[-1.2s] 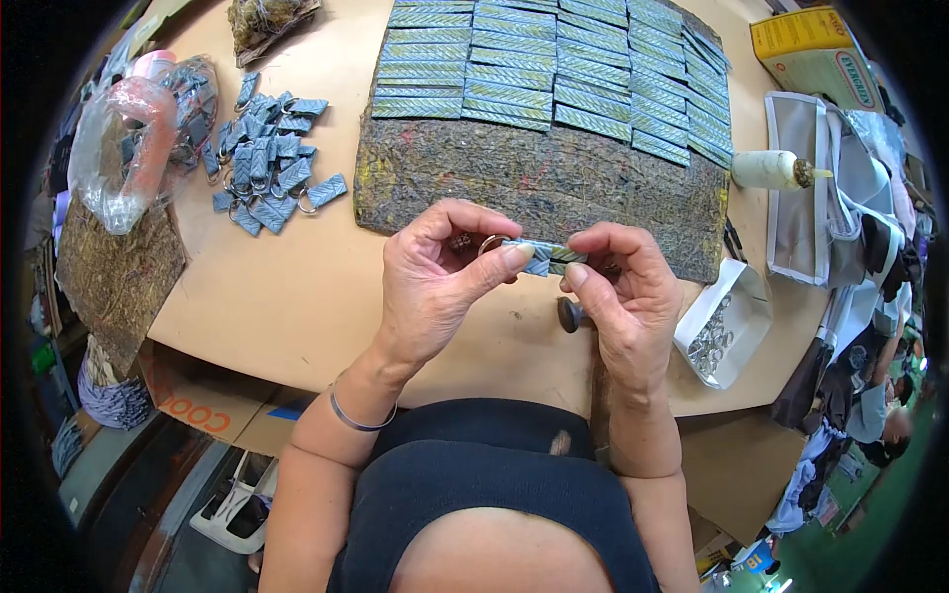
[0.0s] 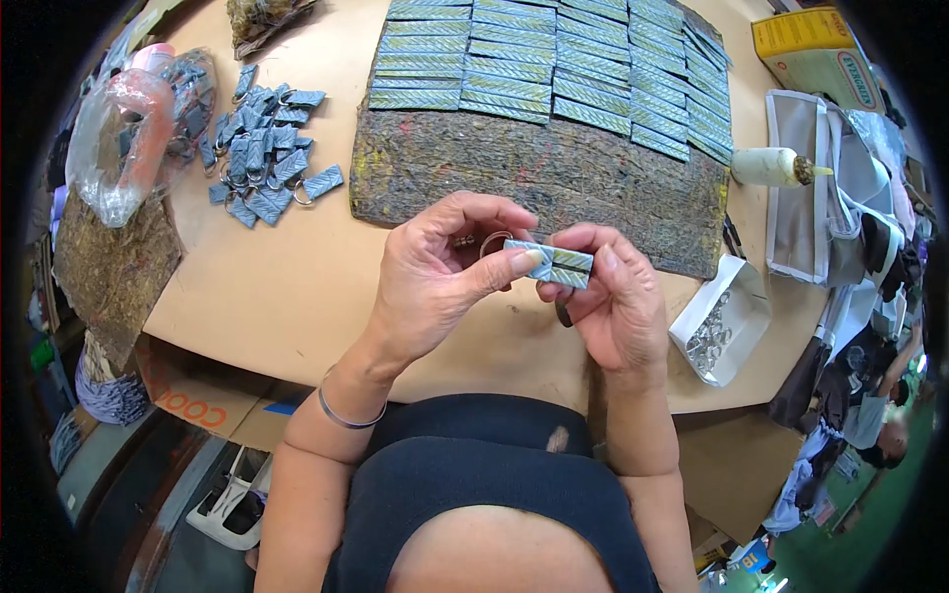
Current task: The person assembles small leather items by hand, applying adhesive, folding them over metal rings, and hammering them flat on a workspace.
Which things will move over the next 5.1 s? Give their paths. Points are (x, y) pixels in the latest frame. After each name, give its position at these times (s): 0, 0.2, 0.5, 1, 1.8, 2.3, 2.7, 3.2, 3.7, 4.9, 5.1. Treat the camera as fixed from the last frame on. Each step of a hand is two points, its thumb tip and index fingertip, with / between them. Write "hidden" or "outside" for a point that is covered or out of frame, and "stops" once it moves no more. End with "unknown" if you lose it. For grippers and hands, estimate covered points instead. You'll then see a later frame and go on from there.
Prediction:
blue leather strip with metal ring: (546, 262) (548, 267) (545, 276) (545, 281) (537, 279) (541, 277) (521, 286) (495, 285) (489, 276) (489, 281) (495, 284)
wooden-handled hammer: (596, 371) (596, 371) (596, 371) (596, 371) (596, 371) (596, 371) (596, 371) (611, 355) (567, 338) (572, 346) (587, 330)
left hand: (528, 258)/(522, 224) (534, 268)/(529, 234) (529, 280)/(527, 259) (529, 284)/(527, 264) (522, 283)/(518, 268) (529, 273)/(518, 263) (512, 286)/(507, 275) (477, 296)/(483, 283) (472, 294)/(469, 279) (469, 284)/(472, 276) (478, 282)/(476, 266)
right hand: (613, 250)/(561, 228) (602, 274)/(560, 245) (582, 291)/(564, 270) (572, 281)/(562, 275) (555, 270)/(547, 274) (558, 264)/(548, 276) (557, 298)/(569, 279) (592, 376)/(618, 348) (578, 350)/(567, 323) (571, 358)/(562, 334) (582, 351)/(590, 316)

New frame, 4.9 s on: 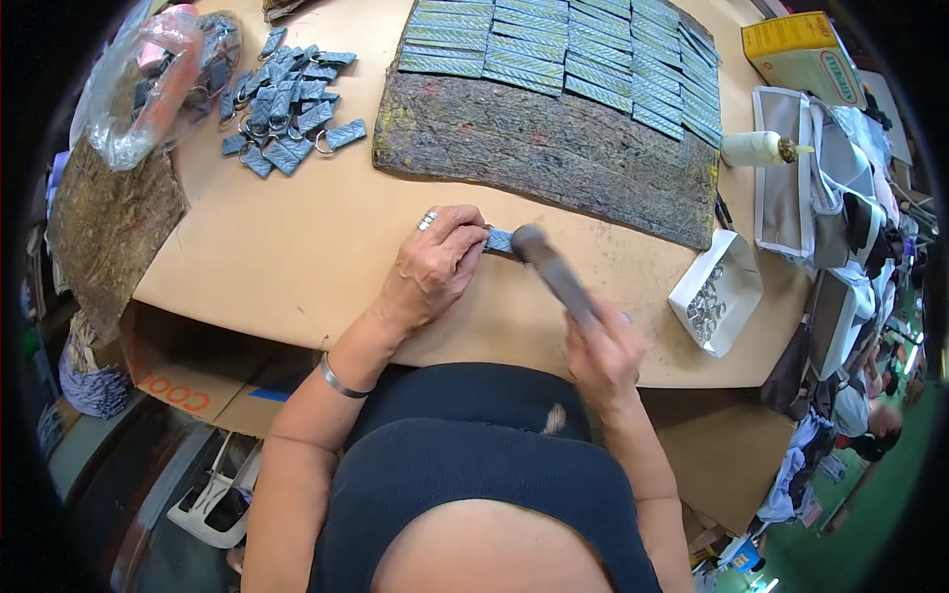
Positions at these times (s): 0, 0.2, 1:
left hand: (477, 244)/(482, 235) (486, 243)/(486, 226) (285, 115)/(270, 79)
right hand: (576, 319)/(570, 291) (585, 315)/(594, 278) (737, 291)/(752, 272)

